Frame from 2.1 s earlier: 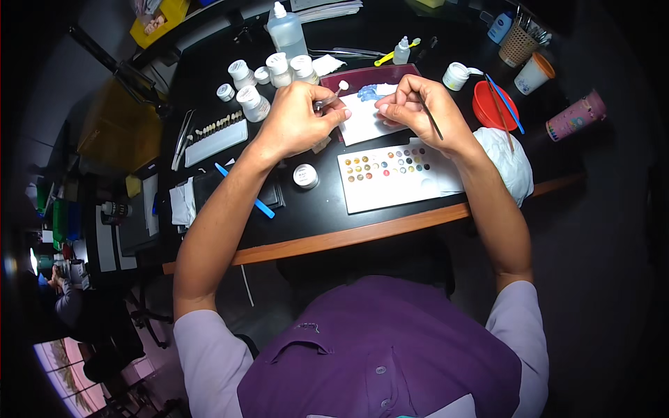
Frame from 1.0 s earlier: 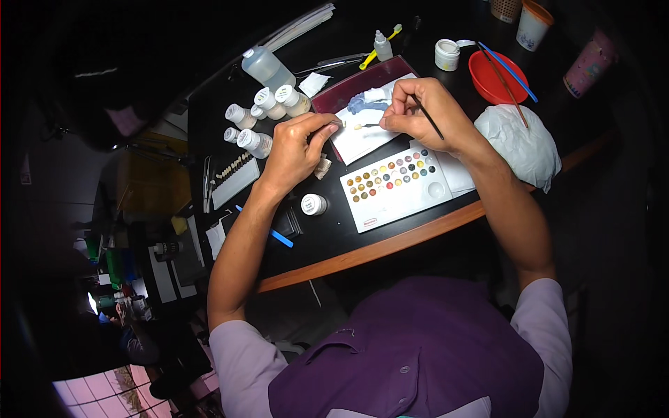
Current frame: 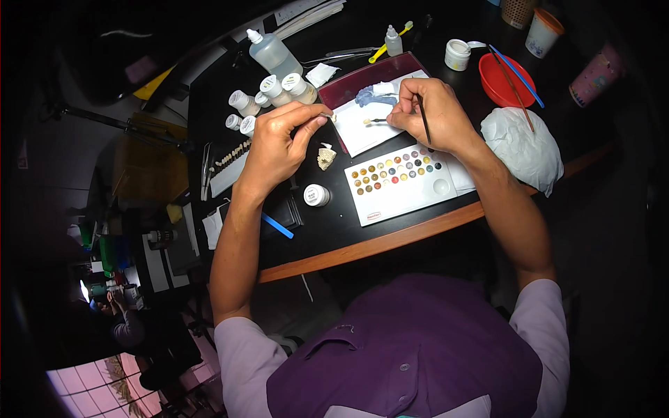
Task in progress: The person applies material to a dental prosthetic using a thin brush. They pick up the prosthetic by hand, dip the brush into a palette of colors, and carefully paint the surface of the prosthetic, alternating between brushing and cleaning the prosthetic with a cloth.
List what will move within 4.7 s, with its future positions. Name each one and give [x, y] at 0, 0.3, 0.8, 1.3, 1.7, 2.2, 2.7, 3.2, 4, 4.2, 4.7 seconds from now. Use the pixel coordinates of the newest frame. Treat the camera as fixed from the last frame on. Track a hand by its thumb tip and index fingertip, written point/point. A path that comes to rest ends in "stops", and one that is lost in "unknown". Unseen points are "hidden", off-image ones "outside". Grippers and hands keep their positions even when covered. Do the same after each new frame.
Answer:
thin black brush: [424, 119] [415, 123] [415, 118] [416, 117] [407, 124] [422, 118] [454, 143] [488, 169] [399, 142] [396, 134] [389, 130]
dental crown on thin metal holder: [330, 117] [341, 126] [337, 122] [338, 123] [333, 119] [310, 132] [319, 129] [322, 134] [323, 144] stops
tooth shade tab with metal handle: [376, 121] [369, 130] [361, 127] [361, 127] [367, 126] [379, 123] [384, 120] [384, 120] [384, 120] [384, 120] hidden
left hand: [321, 120]/[326, 113] [330, 128]/[334, 120] [328, 125]/[333, 119] [330, 125]/[334, 119] [323, 123]/[329, 116] [301, 135]/[308, 127] [307, 137]/[308, 126] [305, 139]/[310, 130] [304, 148]/[308, 138] stops
right hand: [394, 119]/[412, 116] [386, 123]/[403, 120] [382, 121]/[401, 118] [381, 120]/[401, 118] [387, 119]/[401, 116] [382, 101]/[402, 104] [416, 137]/[410, 130] [485, 167]/[474, 158] [378, 162]/[375, 164] [371, 156]/[375, 162] [365, 157]/[373, 161]

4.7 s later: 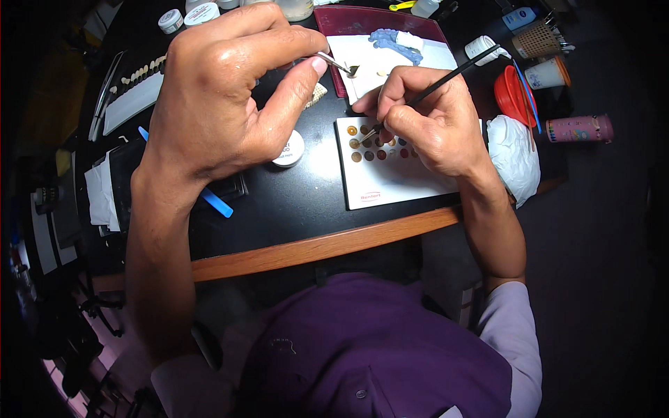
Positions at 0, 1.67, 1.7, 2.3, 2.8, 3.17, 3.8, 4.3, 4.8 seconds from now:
thin black brush: [429, 91] [487, 84] [482, 84] hidden hidden hidden hidden hidden hidden
left hand: [304, 61]/[324, 47] [336, 70]/[324, 65] [338, 69]/[326, 64] [353, 57]/[347, 47] [342, 45]/[327, 43] [329, 46]/[310, 47] [326, 41]/[309, 45] [338, 48]/[326, 44] [336, 49]/[322, 44]
right hand: [380, 111]/[383, 120] [459, 77]/[447, 85] [464, 77]/[451, 84] [339, 4]/[332, 10] [242, 10]/[243, 16] [243, 20]/[243, 25] [244, 23]/[242, 26] [258, 21]/[255, 23] [254, 21]/[251, 22]

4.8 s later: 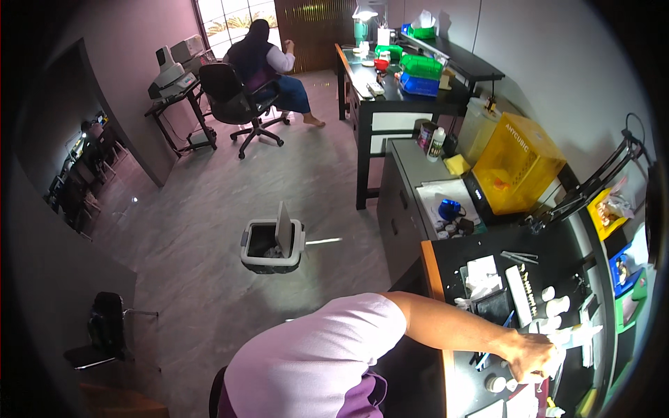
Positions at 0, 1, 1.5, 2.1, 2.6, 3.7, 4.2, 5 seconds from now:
dental crown on thin metal holder: hidden hidden hidden hidden [542, 379] [526, 395] stops
left hand: [529, 383]/[530, 376] [529, 393]/[530, 385] [527, 403]/[532, 389] [536, 386]/[534, 377] [539, 374]/[549, 377] [527, 391]/[537, 391] stops
right hand: [542, 338]/[541, 334] [549, 350]/[550, 346] [545, 359]/[547, 355] [547, 383]/[550, 379] outside [520, 415]/outside stops

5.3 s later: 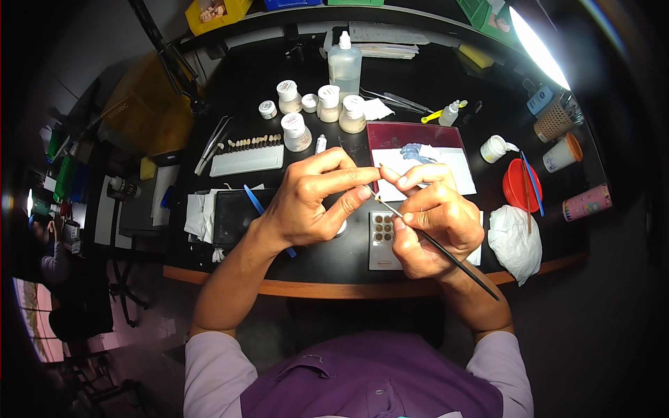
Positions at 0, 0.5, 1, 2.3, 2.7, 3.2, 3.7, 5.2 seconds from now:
dental crown on thin metal holder: [375, 195] [375, 196] [376, 196] [378, 197] [376, 196] [367, 187] [360, 177] [362, 178]
right hand: [395, 218]/[409, 221] [395, 218]/[409, 221] [397, 219]/[410, 222] [398, 216]/[412, 218] [396, 221]/[409, 224] [392, 222]/[410, 222] [385, 206]/[397, 210] [384, 207]/[397, 210]

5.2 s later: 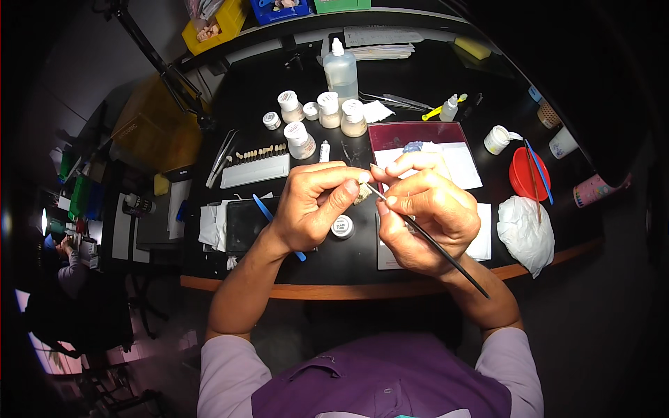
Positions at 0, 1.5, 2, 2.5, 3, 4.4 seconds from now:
thin black brush: [429, 239] [430, 243] [438, 255] stops
dental crown on thin metal holder: [363, 180] [364, 183] [369, 202] stops
left hand: [356, 187]/[370, 178] [359, 188]/[372, 180] [366, 201]/[373, 179] stops
right hand: [384, 205]/[395, 207] [387, 211]/[397, 213] [396, 230]/[410, 232] stops

